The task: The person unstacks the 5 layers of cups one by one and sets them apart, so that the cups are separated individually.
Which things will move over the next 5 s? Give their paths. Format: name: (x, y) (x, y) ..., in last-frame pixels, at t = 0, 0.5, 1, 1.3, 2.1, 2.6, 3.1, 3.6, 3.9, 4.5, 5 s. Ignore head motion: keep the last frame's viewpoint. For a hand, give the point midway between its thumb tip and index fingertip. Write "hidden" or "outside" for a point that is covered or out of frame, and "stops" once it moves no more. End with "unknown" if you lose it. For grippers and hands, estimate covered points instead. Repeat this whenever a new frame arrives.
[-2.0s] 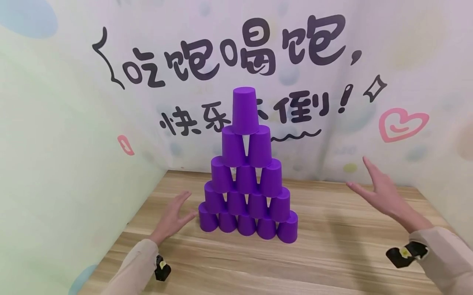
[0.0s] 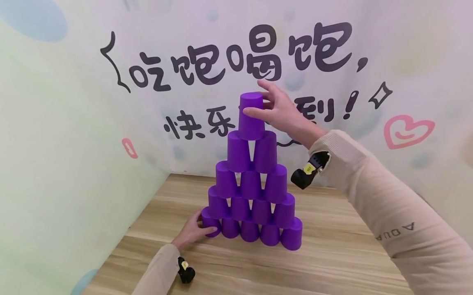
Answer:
purple plastic cup: (251, 116) (251, 116) (252, 115) (256, 108) (349, 98) (337, 158) (319, 194) (318, 203) stops
right hand: (250, 95) (248, 107) (249, 109) (253, 100) (346, 89) (337, 152) (319, 189) (315, 199) (315, 198) (329, 155) (297, 121)

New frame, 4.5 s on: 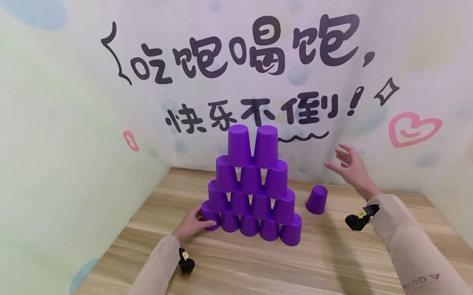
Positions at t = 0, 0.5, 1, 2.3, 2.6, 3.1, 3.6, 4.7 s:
purple plastic cup: (266, 147) (266, 147) (266, 147) (289, 130) (322, 129) (348, 162) (343, 195) (338, 204)
right hand: (331, 152) (300, 117) (266, 132) (287, 126) (319, 125) (348, 157) (342, 190) (336, 200)

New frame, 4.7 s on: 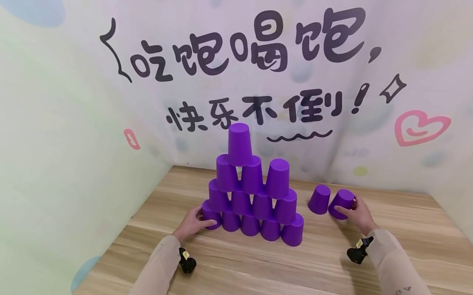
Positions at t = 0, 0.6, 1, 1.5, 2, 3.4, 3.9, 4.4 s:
purple plastic cup: (239, 144) (239, 144) (239, 144) (239, 144) (239, 144) (241, 142) (276, 124) (331, 137)
right hand: (340, 200) (338, 200) (345, 198) (354, 146) (302, 106) (237, 136) (274, 120) (329, 130)

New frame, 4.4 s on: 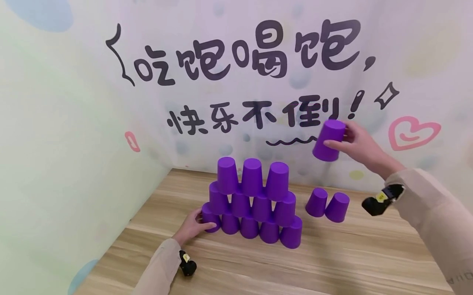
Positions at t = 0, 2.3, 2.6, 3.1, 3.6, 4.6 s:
purple plastic cup: (329, 140) (360, 210) stops
right hand: (327, 134) (358, 207) (367, 197) (370, 146) (318, 135) (273, 176)

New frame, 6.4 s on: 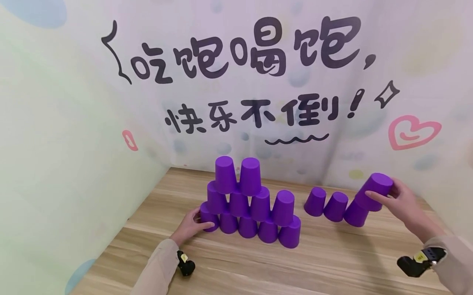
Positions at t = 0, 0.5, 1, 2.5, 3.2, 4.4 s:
purple plastic cup: (373, 192) (397, 207) (385, 218) (380, 217) stops
right hand: (373, 187) (393, 203) (384, 214) (393, 174) (319, 130) (248, 172)

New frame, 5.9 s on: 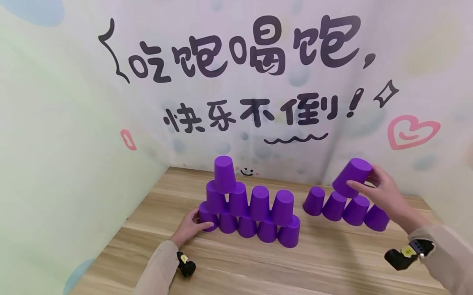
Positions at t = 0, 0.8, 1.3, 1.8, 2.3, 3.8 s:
purple plastic cup: (352, 178) (393, 232) (395, 237) (395, 234) (394, 235) hidden
right hand: (353, 175) (393, 228) (397, 232) (396, 230) (402, 226) (255, 136)

